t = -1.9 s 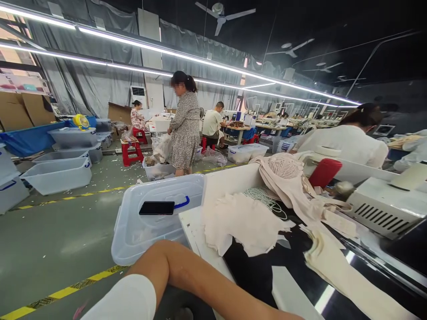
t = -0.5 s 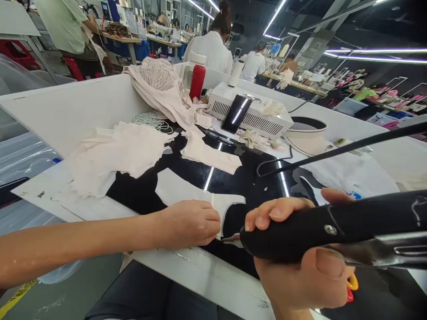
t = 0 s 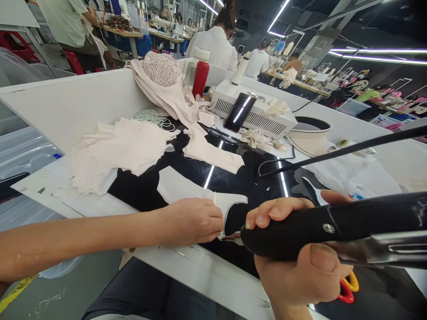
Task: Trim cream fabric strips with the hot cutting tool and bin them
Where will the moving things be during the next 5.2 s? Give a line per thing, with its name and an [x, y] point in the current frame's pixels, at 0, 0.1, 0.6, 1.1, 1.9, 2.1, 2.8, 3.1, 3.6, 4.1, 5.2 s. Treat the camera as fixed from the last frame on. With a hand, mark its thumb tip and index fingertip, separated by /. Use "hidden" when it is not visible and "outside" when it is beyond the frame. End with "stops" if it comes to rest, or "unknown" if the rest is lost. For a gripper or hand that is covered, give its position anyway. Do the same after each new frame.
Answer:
black hot cutting tool: [340, 231] [341, 232] [337, 232] [333, 231] [329, 231] [333, 232] [329, 228] [327, 225] [328, 226] [384, 201] [418, 210]
cream fabric piece: [199, 196] [199, 196] [198, 193] [198, 193] [197, 193] [196, 193] [196, 193] [197, 193] [196, 193] [189, 207] [176, 198]
left hand: [220, 229]/[215, 234] [221, 226]/[215, 232] [220, 219]/[219, 226] [215, 228]/[222, 234] [217, 233]/[218, 231] [216, 232]/[217, 232] [217, 234]/[218, 233] [215, 234]/[217, 233] [217, 234]/[219, 233] [202, 262]/[209, 255] [224, 238]/[234, 231]
right hand: [309, 237]/[330, 197] [312, 237]/[330, 197] [307, 238]/[330, 198] [309, 238]/[330, 197] [311, 235]/[329, 198] [322, 233]/[339, 198] [313, 228]/[330, 196] [298, 212]/[327, 193] [297, 212]/[322, 192] [317, 190]/[346, 179] [329, 207]/[341, 187]

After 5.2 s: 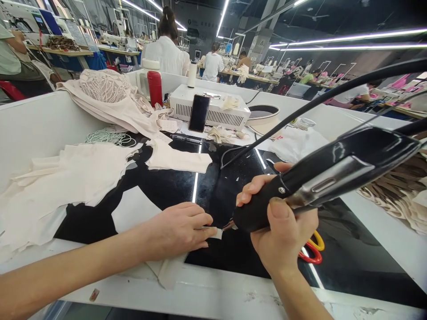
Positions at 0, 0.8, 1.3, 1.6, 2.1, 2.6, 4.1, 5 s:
black hot cutting tool: [324, 176] [323, 177] [329, 185] [325, 192] [307, 195] [284, 188] [298, 200] [307, 227]
cream fabric piece: [150, 218] [149, 217] [150, 216] [151, 217] [153, 214] [154, 214] [155, 213] [162, 217]
left hand: [207, 243]/[215, 233] [208, 243]/[216, 232] [208, 238]/[215, 231] [201, 236]/[206, 237] [193, 229]/[203, 234] [194, 230]/[202, 234] [192, 230]/[202, 233] [174, 236]/[194, 235]
right hand: [266, 192]/[277, 169] [265, 189]/[275, 170] [269, 200]/[279, 179] [274, 206]/[281, 178] [274, 196]/[286, 174] [253, 189]/[267, 168] [274, 205]/[281, 179] [278, 230]/[292, 194]

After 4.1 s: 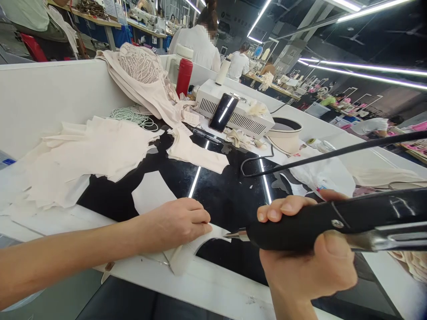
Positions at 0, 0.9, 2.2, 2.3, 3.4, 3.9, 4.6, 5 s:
black hot cutting tool: [344, 222] [351, 251] [357, 268] [347, 251] [319, 212] [309, 204] [311, 193] [314, 187]
cream fabric piece: [165, 200] [173, 205] [175, 213] [174, 212] [177, 210] [177, 208] [178, 210] [185, 219]
left hand: [199, 224]/[209, 229] [181, 226]/[201, 230] [197, 285]/[215, 242] [196, 284]/[213, 241] [195, 286]/[211, 246] [193, 288]/[211, 249] [198, 294]/[213, 253] [179, 226]/[196, 226]
right hand: [318, 221]/[320, 196] [323, 247]/[332, 214] [333, 265]/[332, 225] [316, 240]/[327, 213] [276, 207]/[292, 191] [276, 202]/[288, 181] [267, 194]/[283, 176] [271, 185]/[282, 168]

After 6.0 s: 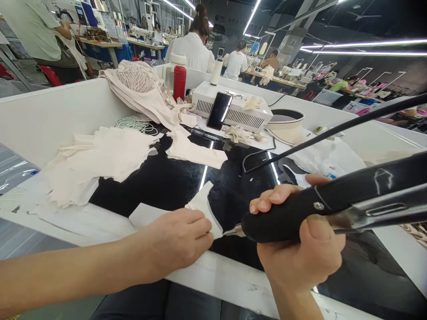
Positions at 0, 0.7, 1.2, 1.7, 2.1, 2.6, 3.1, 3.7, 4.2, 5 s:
black hot cutting tool: [337, 204] [320, 213] [312, 216] [300, 197] [298, 197] [296, 191] [294, 197] [292, 192] [291, 188] [288, 193]
cream fabric piece: [190, 213] [189, 209] [186, 210] [183, 209] [185, 210] [187, 213] [191, 219] [193, 223] [189, 227] [184, 243]
left hand: [198, 233]/[202, 242] [209, 232]/[217, 232] [207, 234]/[214, 233] [201, 235]/[212, 233] [202, 235]/[216, 233] [205, 242]/[216, 239] [201, 244]/[204, 224] [205, 252]/[207, 231] [210, 266]/[210, 234] [185, 205]/[201, 218]
right hand: [298, 205]/[309, 181] [299, 214]/[306, 186] [298, 220]/[305, 187] [277, 192]/[292, 173] [276, 193]/[285, 173] [265, 186]/[279, 168] [266, 193]/[281, 171] [260, 187]/[277, 169] [257, 184]/[274, 167] [261, 187]/[276, 169]

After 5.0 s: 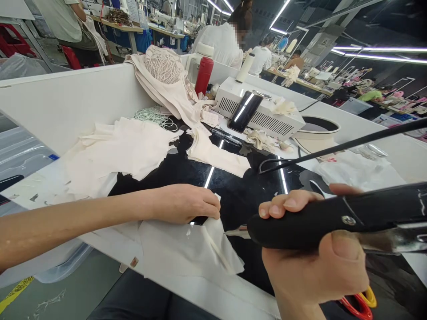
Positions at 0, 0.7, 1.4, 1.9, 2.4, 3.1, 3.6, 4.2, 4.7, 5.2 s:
black hot cutting tool: [347, 222] [346, 224] [339, 212] [330, 200] [331, 184] [361, 180] [374, 203] stops
cream fabric piece: [197, 247] [196, 247] [194, 250] [193, 250] [194, 250] [200, 255] [212, 241] [219, 151] [212, 149] [215, 154]
left hand: [200, 207]/[216, 223] [192, 210]/[211, 228] [197, 219]/[216, 231] [196, 219]/[216, 231] [195, 219]/[216, 231] [223, 238]/[218, 227] [221, 195]/[221, 186] [208, 136]/[196, 134] [191, 153]/[192, 154] [172, 133]/[174, 138]
right hand: [326, 215]/[334, 191] [323, 221]/[334, 193] [308, 207]/[329, 186] [292, 190]/[311, 173] [285, 179]/[305, 164] [345, 199]/[360, 189] [202, 208]/[201, 208] [232, 158]/[224, 160] [232, 164]/[222, 162] [232, 172]/[220, 165]

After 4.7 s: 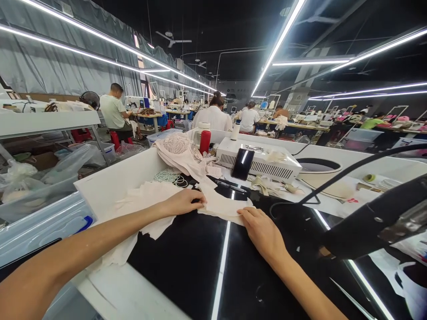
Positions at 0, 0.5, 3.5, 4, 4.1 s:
cream fabric piece: hidden hidden [226, 245] [227, 263] [224, 272]
left hand: [204, 207]/[205, 207] [186, 190]/[188, 193] [209, 252]/[193, 255] [247, 303]/[236, 294] [244, 308]/[237, 296]
right hand: [248, 216]/[237, 214] [249, 226]/[235, 218] unknown

